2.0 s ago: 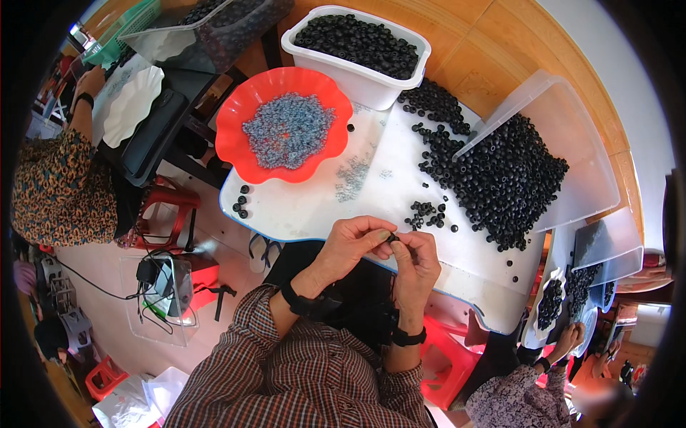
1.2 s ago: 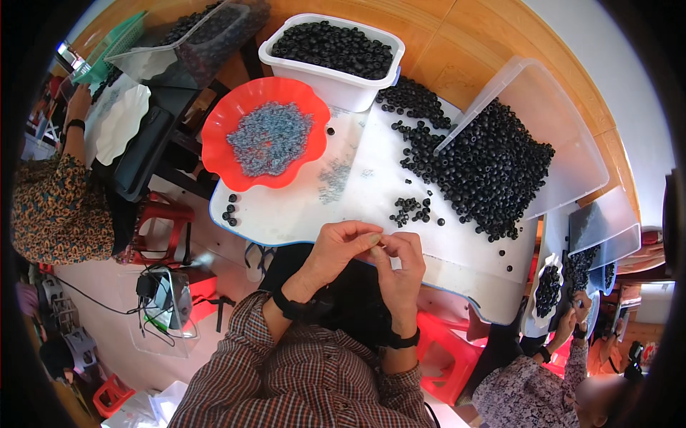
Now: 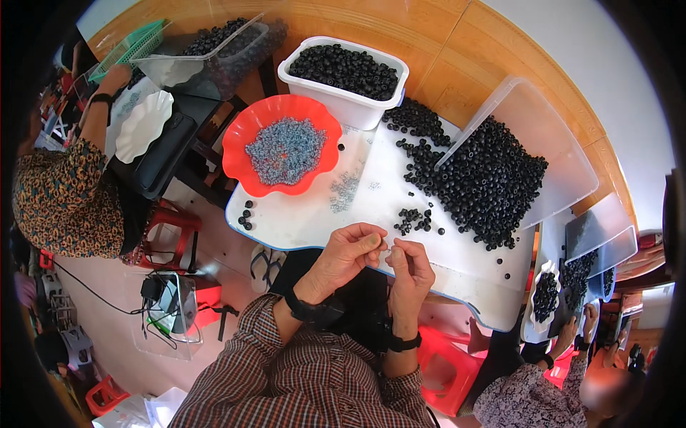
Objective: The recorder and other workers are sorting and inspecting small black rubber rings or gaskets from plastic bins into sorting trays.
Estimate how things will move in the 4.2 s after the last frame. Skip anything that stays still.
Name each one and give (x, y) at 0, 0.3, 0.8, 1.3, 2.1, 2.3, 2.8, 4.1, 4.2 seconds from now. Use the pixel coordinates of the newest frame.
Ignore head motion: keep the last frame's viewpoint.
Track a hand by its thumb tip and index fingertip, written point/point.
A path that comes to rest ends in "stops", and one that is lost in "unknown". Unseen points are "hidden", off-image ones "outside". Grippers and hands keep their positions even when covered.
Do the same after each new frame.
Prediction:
small black rubber ring: (382, 240) (388, 247) (395, 249) hidden hidden hidden hidden hidden hidden
left hand: (371, 234)/(382, 231) (386, 251)/(390, 241) (391, 253)/(397, 244) (374, 88)/(376, 90) (333, 216)/(331, 210) (329, 216)/(328, 210) (338, 217)/(333, 210) (341, 227)/(341, 224) (346, 231)/(346, 228)
right hand: (394, 251)/(395, 243) (396, 252)/(395, 247) (404, 251)/(401, 252) (402, 250)/(401, 250) (392, 248)/(392, 249) (390, 248)/(390, 249) (387, 246)/(388, 247) (376, 249)/(378, 244) (373, 250)/(376, 243)

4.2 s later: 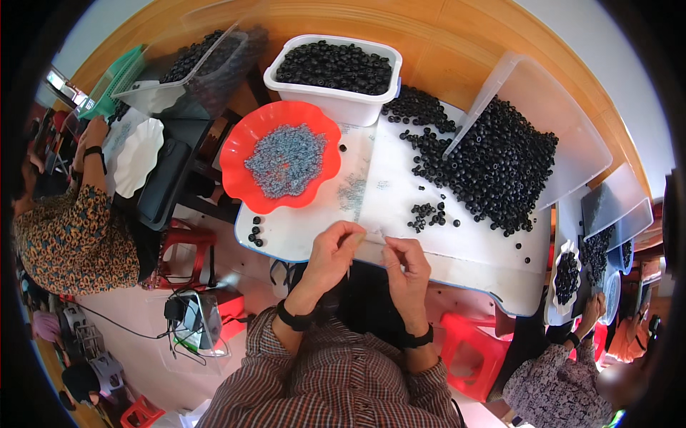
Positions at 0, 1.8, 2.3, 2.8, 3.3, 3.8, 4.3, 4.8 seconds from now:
small black rubber ring: hidden hidden (436, 220) (413, 231) (409, 239) (406, 242) (401, 244) (394, 245)
left hand: (358, 235)/(358, 232) (434, 223)/(434, 214) (432, 221)/(433, 215) (403, 229)/(413, 224) (400, 236)/(412, 230) (399, 239)/(410, 232) (394, 239)/(403, 237) (388, 239)/(396, 238)
right hand: (388, 251)/(389, 244) (442, 244)/(445, 241) (441, 245)/(445, 241) (432, 247)/(435, 242) (419, 249)/(420, 239) (411, 251)/(414, 242) stops

